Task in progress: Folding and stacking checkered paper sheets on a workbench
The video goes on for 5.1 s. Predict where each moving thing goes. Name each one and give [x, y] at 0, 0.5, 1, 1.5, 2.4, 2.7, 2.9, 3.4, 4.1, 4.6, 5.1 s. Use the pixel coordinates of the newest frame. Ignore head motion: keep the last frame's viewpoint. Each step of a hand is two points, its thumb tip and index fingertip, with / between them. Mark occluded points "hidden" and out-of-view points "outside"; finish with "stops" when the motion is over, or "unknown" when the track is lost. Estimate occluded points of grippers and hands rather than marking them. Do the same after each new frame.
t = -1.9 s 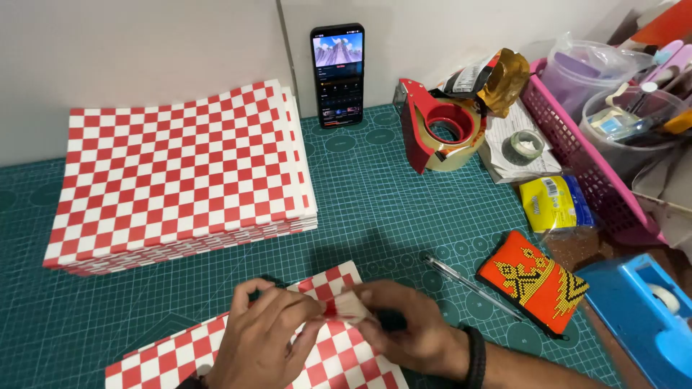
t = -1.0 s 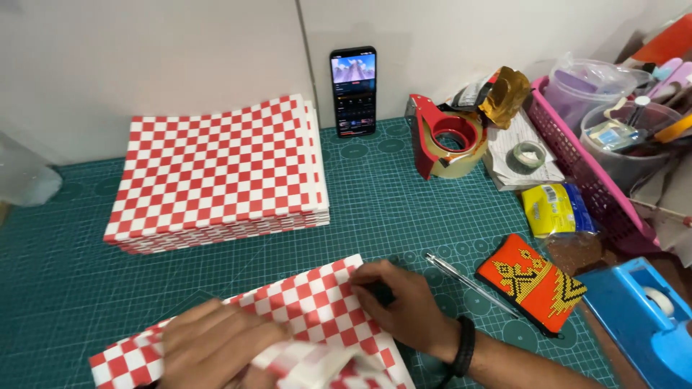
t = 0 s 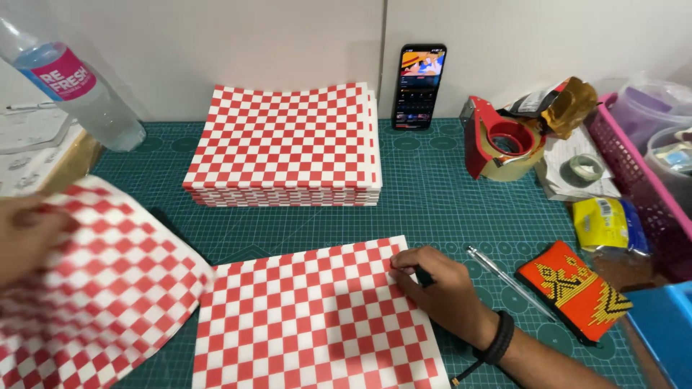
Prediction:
red-and-white checkered paper bundle: [97, 292] [125, 280] [126, 278] [176, 264] stops
red-and-white checkered paper sheets: [314, 324] [314, 324] [314, 324] [314, 324] [316, 293] [308, 292] [305, 287] [305, 277] [305, 288] stops
left hand: [74, 213]/[86, 218] [117, 217]/[116, 225] [117, 219]/[109, 205] [329, 242]/[334, 228] [381, 261]/[379, 242] [378, 265]/[376, 241] [377, 259]/[376, 237] [373, 253]/[370, 260] [366, 281]/[364, 266] [363, 279]/[366, 265] [365, 273]/[366, 266]
right hand: [396, 274]/[396, 268] [396, 276]/[397, 267] [394, 274]/[396, 267] [397, 273]/[397, 265] [412, 263]/[406, 261] [403, 265]/[407, 249] [399, 266]/[405, 251] [406, 258]/[410, 241] [406, 260]/[406, 252] stops

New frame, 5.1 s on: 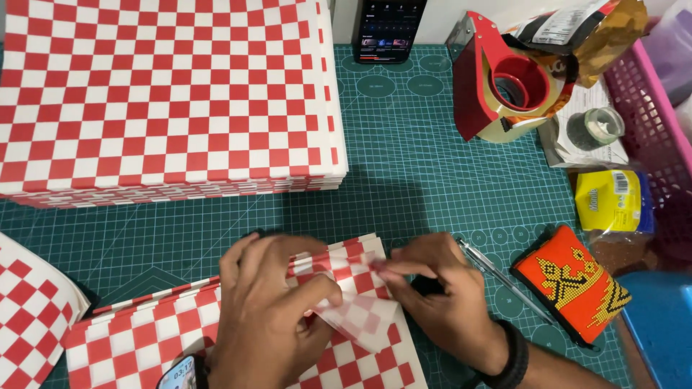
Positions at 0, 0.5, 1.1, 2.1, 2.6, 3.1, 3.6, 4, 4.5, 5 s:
left hand: [328, 304]/[331, 303] [328, 310]/[335, 300] [325, 301]/[328, 291] [327, 308]/[338, 290] [322, 307]/[335, 294] [323, 304]/[335, 301] [330, 306]/[340, 300] [326, 302]/[333, 298] [331, 311]/[337, 301] [327, 309]/[333, 303]
right hand: [382, 281]/[385, 266] [388, 283]/[398, 269] [391, 281]/[397, 259] [387, 270]/[388, 251] [384, 272]/[392, 246] [382, 273]/[391, 246] [384, 270]/[390, 250] [385, 268]/[388, 249] [385, 270]/[389, 253] [386, 270]/[397, 249]

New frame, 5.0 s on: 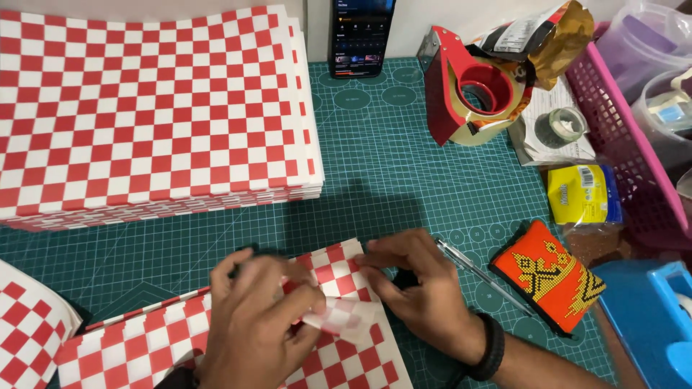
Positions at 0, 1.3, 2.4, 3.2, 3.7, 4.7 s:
right hand: [366, 271]/[374, 250] [370, 269]/[375, 254] [363, 270]/[363, 258] [366, 269]/[368, 253] [365, 269]/[368, 253] [371, 277]/[380, 267]

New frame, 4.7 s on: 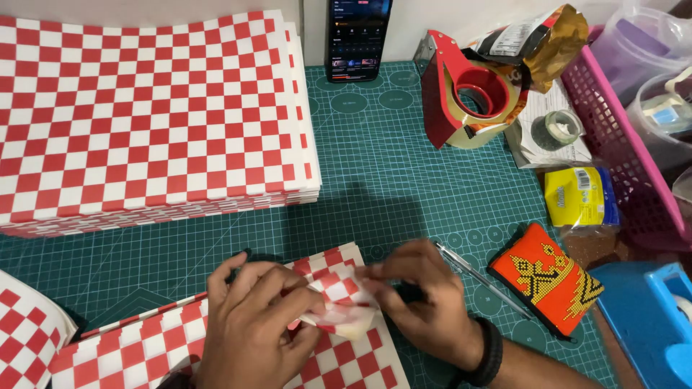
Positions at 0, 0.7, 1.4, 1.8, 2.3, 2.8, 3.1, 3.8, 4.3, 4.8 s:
left hand: [305, 313]/[317, 311] [308, 318]/[314, 312] [305, 316]/[313, 311] [302, 315]/[309, 309] [307, 309]/[293, 298] [308, 315]/[312, 307] [307, 312]/[318, 304] [305, 315]/[307, 310] [310, 317]/[320, 303] [313, 320]/[316, 307]
right hand: [369, 282]/[378, 272] [368, 281]/[374, 273] [368, 282]/[367, 276] [362, 273]/[361, 261] [367, 272]/[364, 256] [378, 281]/[369, 278] [364, 273]/[363, 259] [371, 278]/[376, 264] [366, 283]/[374, 271] [365, 283]/[371, 269]

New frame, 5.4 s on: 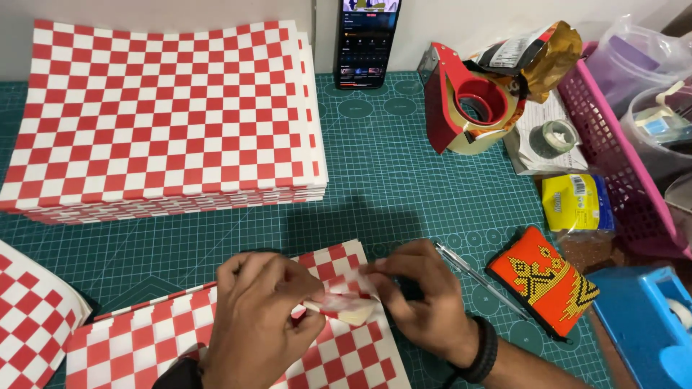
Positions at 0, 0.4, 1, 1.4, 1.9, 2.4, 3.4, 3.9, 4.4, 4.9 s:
left hand: [307, 306]/[317, 298] [309, 306]/[312, 282] [308, 308]/[310, 287] [311, 307]/[321, 298] [311, 306]/[325, 290] [310, 306]/[321, 298] [307, 309]/[318, 300] [309, 307]/[312, 298] stops
right hand: [373, 276]/[378, 265] [364, 270]/[367, 257] [365, 269]/[368, 252] [373, 278]/[380, 270] [364, 276]/[368, 265] [363, 271]/[365, 258] [363, 270]/[364, 255] [362, 270]/[363, 255] [363, 271]/[367, 253] [361, 268]/[366, 249]

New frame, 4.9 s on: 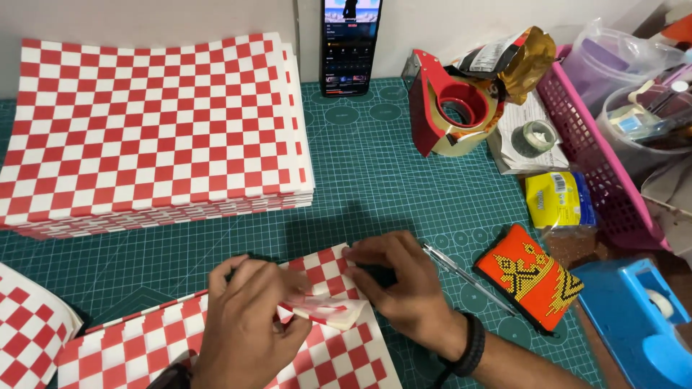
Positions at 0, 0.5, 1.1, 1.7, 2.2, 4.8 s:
red-and-white checkered paper sheets: [227, 343] [227, 345] [231, 351] [265, 365] [258, 348] [277, 360]
left hand: [297, 310]/[301, 299] [304, 302]/[307, 297] [299, 310]/[323, 309] [270, 338]/[270, 333] unknown
right hand: [350, 271]/[354, 252] [358, 328]/[364, 285] [360, 317]/[360, 285] [348, 338]/[322, 331] [367, 303]/[352, 284] [366, 286]/[359, 251]

